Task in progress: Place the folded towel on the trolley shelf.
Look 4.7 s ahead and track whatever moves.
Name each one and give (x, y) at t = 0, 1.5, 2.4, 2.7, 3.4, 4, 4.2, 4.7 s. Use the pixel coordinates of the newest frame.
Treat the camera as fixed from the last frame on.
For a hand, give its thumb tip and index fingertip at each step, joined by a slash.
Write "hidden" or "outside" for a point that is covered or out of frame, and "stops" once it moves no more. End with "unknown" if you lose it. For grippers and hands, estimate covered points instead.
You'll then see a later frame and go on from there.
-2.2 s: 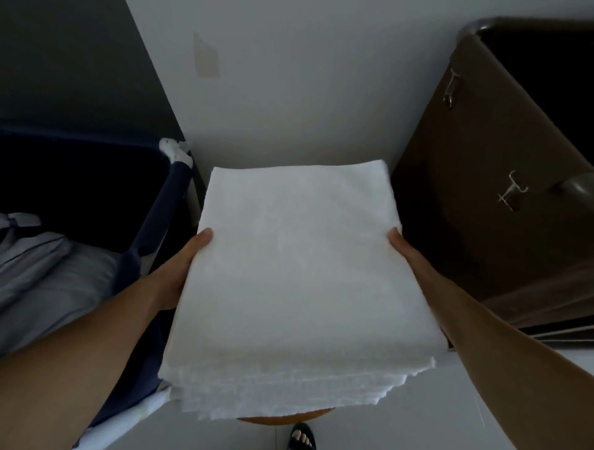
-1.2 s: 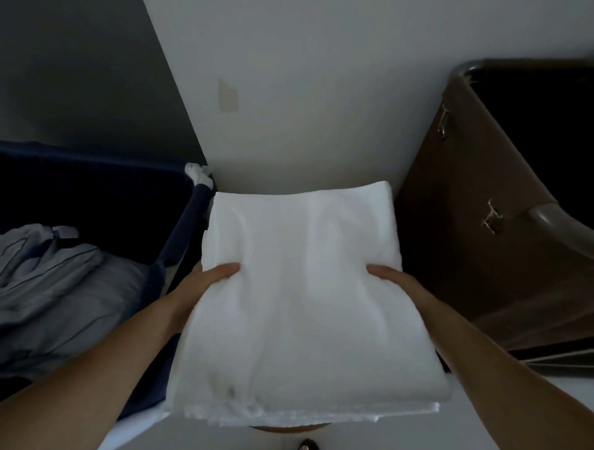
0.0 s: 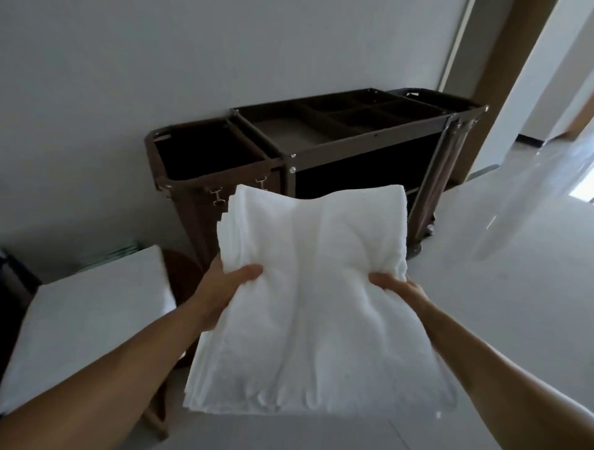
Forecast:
stack of folded white towels: (317, 299) (356, 208) (360, 198) (357, 200) (363, 197) (365, 196) (369, 185) (351, 193)
left hand: (265, 271)/(246, 251) (326, 198)/(302, 200) (322, 191)/(300, 210) (320, 192)/(301, 212) (347, 223)/(329, 233) (345, 210)/(336, 218) (342, 182)/(334, 191) (315, 200)/(302, 202)
right hand: (370, 285)/(374, 269) (373, 186)/(367, 186) (402, 173)/(381, 188) (399, 187)/(382, 202) (407, 193)/(389, 207) (391, 186)/(396, 193) (391, 164)/(395, 173) (381, 174)/(373, 186)

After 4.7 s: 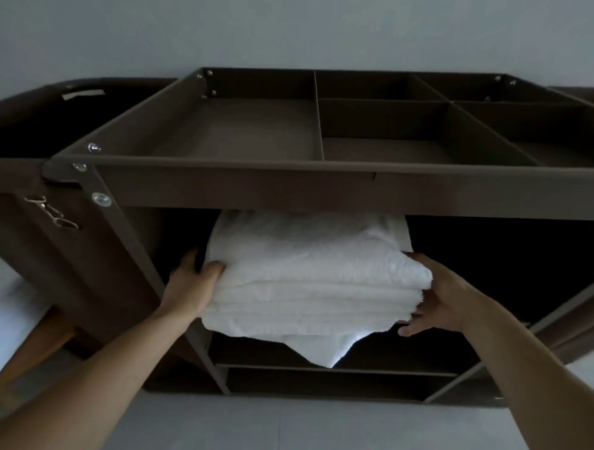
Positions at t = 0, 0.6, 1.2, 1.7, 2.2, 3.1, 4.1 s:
stack of folded white towels: (314, 274) (309, 268) (297, 257) (294, 256) (295, 253) (284, 246) (281, 249)
left hand: (221, 262)/(212, 252) (250, 341)/(281, 272) (229, 298)/(261, 242) (250, 328)/(264, 250) (222, 291)/(242, 231) (264, 304)/(278, 233) (282, 295)/(292, 222)
right hand: (396, 262)/(385, 275) (389, 268)/(374, 282) (367, 252)/(369, 252) (369, 261)/(366, 261) (363, 254)/(358, 259) (350, 238)/(335, 245) (317, 241)/(323, 210)

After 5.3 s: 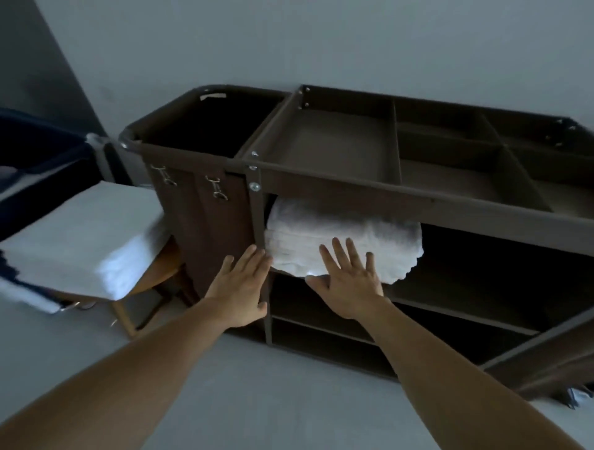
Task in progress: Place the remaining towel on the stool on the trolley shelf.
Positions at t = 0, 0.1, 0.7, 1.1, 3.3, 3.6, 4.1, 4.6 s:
stack of folded white towels: (91, 237) (91, 237) (91, 237) (91, 237) (112, 260) (93, 240) (29, 214) (9, 329)
left hand: (269, 301)/(268, 251) (244, 299)/(234, 250) outside outside (72, 225)/(76, 240) (51, 201)/(65, 199) outside outside
right hand: (308, 275)/(321, 244) (272, 281)/(288, 247) (13, 268)/(56, 234) (52, 214)/(85, 199) (125, 227)/(131, 235) (98, 215)/(124, 224) (14, 202)/(71, 207) outside/(29, 357)

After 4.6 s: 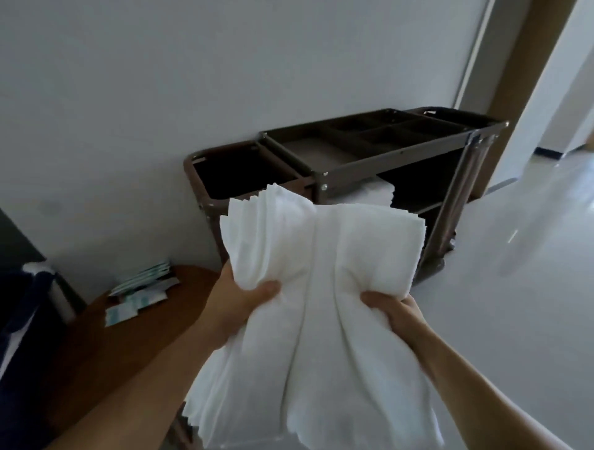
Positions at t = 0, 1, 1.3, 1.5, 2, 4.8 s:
stack of folded white towels: (317, 315) (482, 211) (460, 202) (450, 202) (431, 207) (448, 198)
left hand: (281, 285)/(256, 252) (476, 194)/(437, 184) (464, 192)/(428, 189) (452, 190)/(427, 184) (418, 180)/(389, 192) (438, 194)/(425, 199)
right hand: (359, 302)/(366, 293) (518, 195)/(517, 197) (487, 189)/(482, 187) (470, 185)/(461, 181) (445, 171)/(453, 186) (493, 187)/(475, 185)

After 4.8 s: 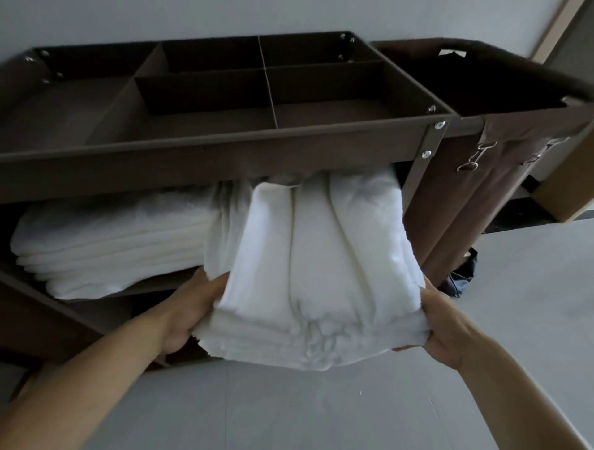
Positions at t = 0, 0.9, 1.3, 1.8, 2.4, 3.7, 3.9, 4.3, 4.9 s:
stack of folded white towels: (316, 269) (297, 227) (302, 226) (307, 222) (297, 209) (297, 207) (298, 207) (297, 208) (302, 212)
left hand: (247, 268)/(247, 261) (251, 173)/(259, 180) (229, 200)/(218, 194) (280, 237)/(283, 176) (247, 259)/(235, 222) (286, 189)/(266, 156) (285, 194)/(251, 167) (291, 180)/(264, 158) (277, 210)/(251, 186)
right hand: (395, 297)/(382, 262) (343, 171)/(369, 178) (346, 209)/(375, 220) (332, 243)/(347, 196) (316, 232)/(341, 184) (319, 182)/(324, 154) (319, 185)/(336, 161) (315, 172)/(329, 151) (328, 196)/(336, 173)

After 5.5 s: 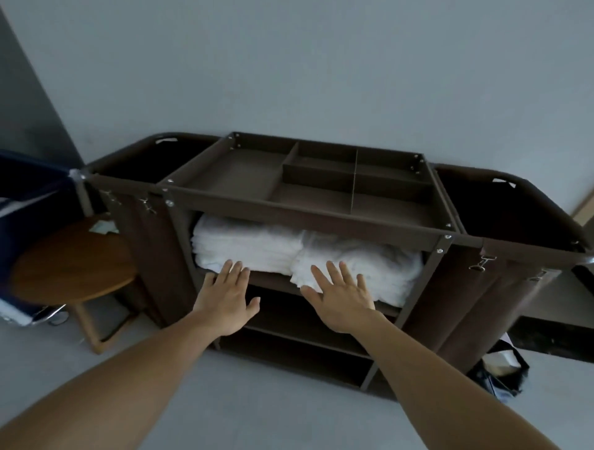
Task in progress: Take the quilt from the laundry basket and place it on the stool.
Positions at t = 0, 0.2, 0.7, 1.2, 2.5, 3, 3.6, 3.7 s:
left hand: (259, 294)/(246, 263) (202, 289)/(187, 259) outside outside outside outside outside outside
right hand: (305, 287)/(314, 264) (249, 296)/(263, 267) (1, 324)/(51, 286) outside outside outside outside outside

